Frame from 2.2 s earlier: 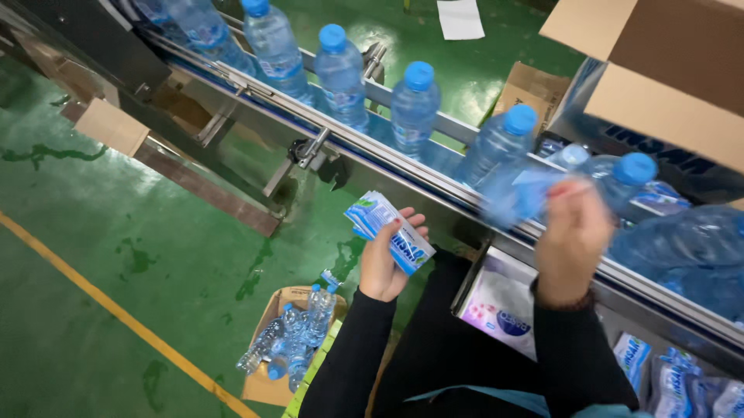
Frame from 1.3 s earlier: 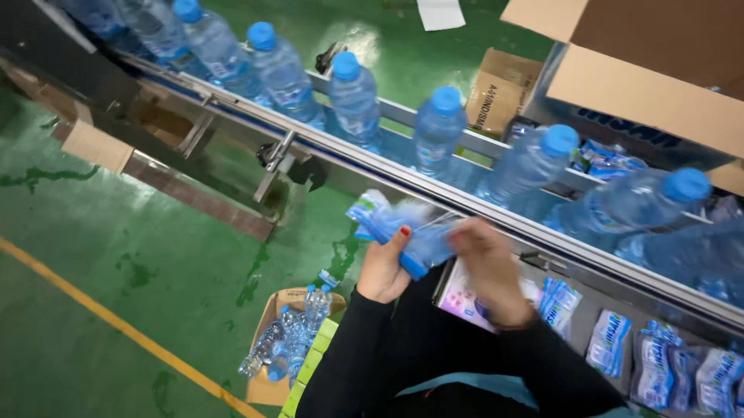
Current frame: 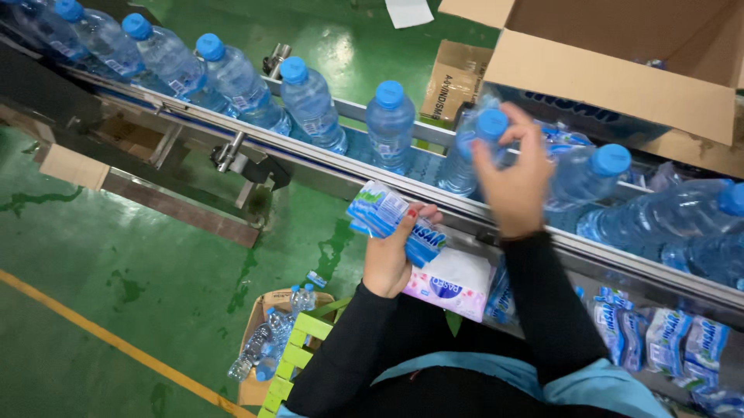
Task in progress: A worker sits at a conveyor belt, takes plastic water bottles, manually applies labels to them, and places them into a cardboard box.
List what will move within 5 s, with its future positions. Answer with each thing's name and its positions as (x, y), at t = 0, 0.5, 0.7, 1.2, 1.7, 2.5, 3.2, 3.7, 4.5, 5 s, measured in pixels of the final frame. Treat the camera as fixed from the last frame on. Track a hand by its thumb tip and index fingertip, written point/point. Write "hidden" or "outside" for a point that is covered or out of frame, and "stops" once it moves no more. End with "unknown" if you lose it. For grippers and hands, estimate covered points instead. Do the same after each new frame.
stack of blue bottle labels: (395, 223) (409, 224) (442, 231) (427, 232) (487, 241) (533, 263) (523, 274) (446, 262) (520, 274) (507, 275)
blue label sleeve: hidden (435, 240) (584, 236) (508, 175) hidden hidden hidden hidden hidden hidden
blue label sleeve: hidden hidden hidden hidden hidden hidden outside (582, 200) hidden hidden
blue label sleeve: hidden hidden hidden hidden hidden hidden (588, 299) (512, 270) (715, 209) hidden
left hand: (413, 212)/(420, 203) (441, 219)/(431, 208) (459, 221)/(467, 212) (460, 222)/(446, 208) (509, 238)/(513, 225) (563, 259)/(559, 257) (564, 279)/(555, 265) (476, 276)/(466, 262) (538, 267)/(548, 257) (530, 269)/(532, 263)
right hand: (473, 143)/(507, 138) (466, 242)/(465, 238) (613, 257)/(615, 236) (496, 181)/(577, 148) (716, 279)/(713, 255) (663, 334)/(670, 303) outside/(719, 272) (577, 224)/(655, 205) (690, 217)/outside (593, 221)/(695, 200)

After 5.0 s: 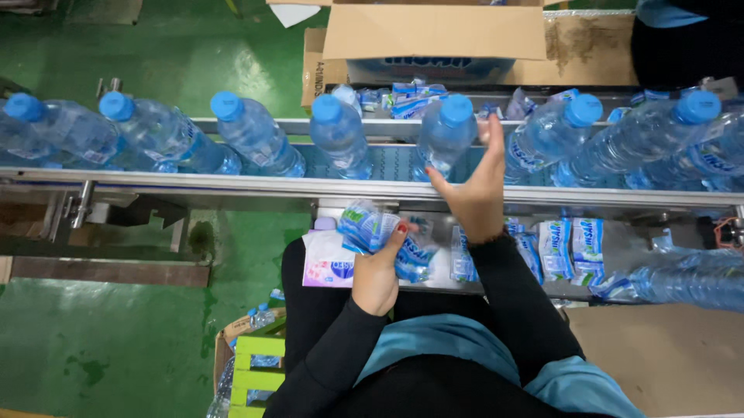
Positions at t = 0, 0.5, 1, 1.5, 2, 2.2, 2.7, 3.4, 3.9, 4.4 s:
stack of blue bottle labels: (384, 239) (392, 238) (393, 235) (398, 215) (513, 231) (523, 234) (517, 236) (488, 234) (492, 231) (484, 227)
blue label sleeve: hidden (582, 194) (499, 141) hidden hidden hidden hidden hidden hidden hidden
blue label sleeve: hidden hidden hidden (494, 201) (708, 121) (669, 124) (471, 155) hidden hidden hidden
blue label sleeve: hidden hidden hidden hidden hidden hidden hidden (549, 229) (628, 128) (534, 151)
left hand: (400, 227)/(404, 220) (409, 231)/(417, 214) (414, 226)/(419, 220) (420, 207)/(421, 204) (531, 221)/(548, 219) (539, 222)/(550, 216) (537, 223)/(545, 217) (522, 228)/(507, 217) (536, 225)/(529, 221) (525, 223)/(517, 228)
right hand: (434, 166)/(498, 121) (621, 197)/(615, 194) (494, 156)/(570, 137) (534, 190)/(534, 185) (699, 135)/outside (662, 136)/outside (597, 124)/(683, 93) (580, 232)/(577, 227) (603, 140)/(687, 119) (593, 231)/(590, 225)

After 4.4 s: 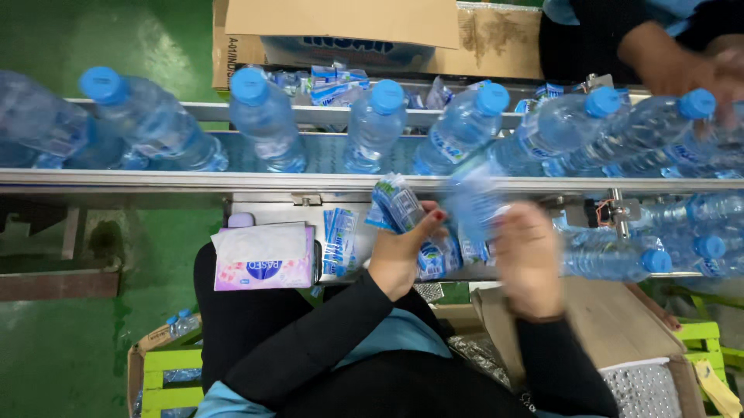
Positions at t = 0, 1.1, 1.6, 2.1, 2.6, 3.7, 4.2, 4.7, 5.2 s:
stack of blue bottle labels: (407, 218) (415, 224) (404, 223) (378, 211) (367, 225) (313, 238) (310, 246) (370, 241) (291, 253)
blue label sleeve: hidden hidden hidden (424, 198) (535, 114) hidden hidden hidden hidden
blue label sleeve: hidden hidden hidden hidden hidden (346, 247) (603, 154) hidden hidden
left hand: (444, 214)/(438, 217) (436, 219)/(447, 216) (437, 209)/(436, 208) (404, 203)/(403, 206) (383, 216)/(395, 209) (329, 225)/(337, 227) (329, 233)/(327, 227) (391, 238)/(394, 239) (315, 241)/(315, 231)
right hand: (503, 219)/(500, 213) (523, 129)/(589, 100) (438, 129)/(517, 89) (456, 215)/(455, 214) (537, 128)/(575, 125) (353, 238)/(352, 238) (619, 166)/(621, 168) (548, 205)/(547, 211) (326, 264)/(331, 251)

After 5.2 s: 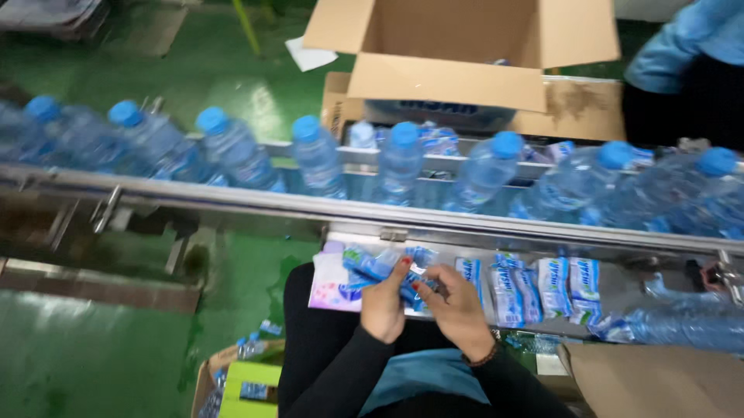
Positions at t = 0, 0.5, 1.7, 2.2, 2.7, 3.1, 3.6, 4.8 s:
stack of blue bottle labels: (384, 272) (378, 271) (397, 264) (416, 267) (403, 267) (451, 274) (482, 288) (475, 284)
blue label sleeve: (413, 279) (578, 226) hidden hidden hidden hidden hidden hidden
blue label sleeve: hidden hidden (426, 278) (638, 145) (521, 189) hidden hidden hidden
blue label sleeve: hidden hidden hidden hidden hidden (477, 290) outside hidden
left hand: (407, 263)/(405, 256) (392, 256)/(396, 252) (418, 255)/(411, 247) (432, 262)/(440, 256) (422, 264)/(418, 256) (473, 286)/(480, 273) (496, 281)/(508, 276) (496, 282)/(495, 287)
right hand: (415, 284)/(419, 275) (596, 233)/(592, 242) (443, 270)/(439, 270) (646, 171)/(644, 183) (502, 244)/(533, 228) (487, 306)/(492, 289) outside (536, 305)/(532, 296)

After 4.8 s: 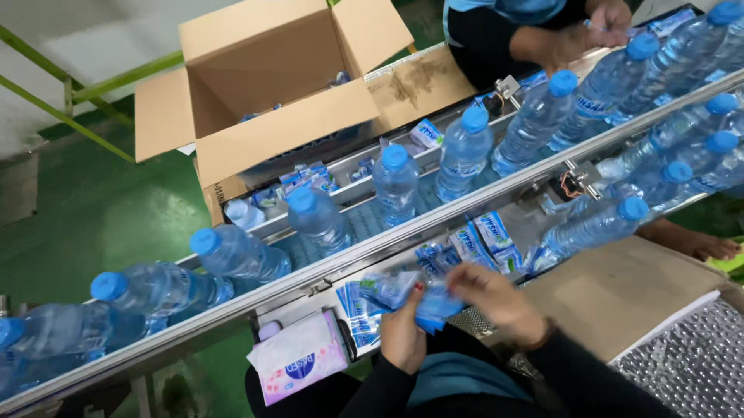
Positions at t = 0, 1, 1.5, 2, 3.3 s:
stack of blue bottle labels: (401, 297) (384, 314) (381, 312) (387, 300) (386, 299)
blue label sleeve: hidden hidden (404, 318) (413, 307) (412, 304)
left hand: (416, 286)/(419, 289) (389, 294)/(405, 292) (397, 293)/(391, 290) (404, 291)/(403, 295) (402, 286)/(406, 291)
right hand: (454, 290)/(447, 283) (424, 177)/(468, 121) (409, 313)/(409, 294) (423, 297)/(426, 300) (427, 309)/(423, 300)

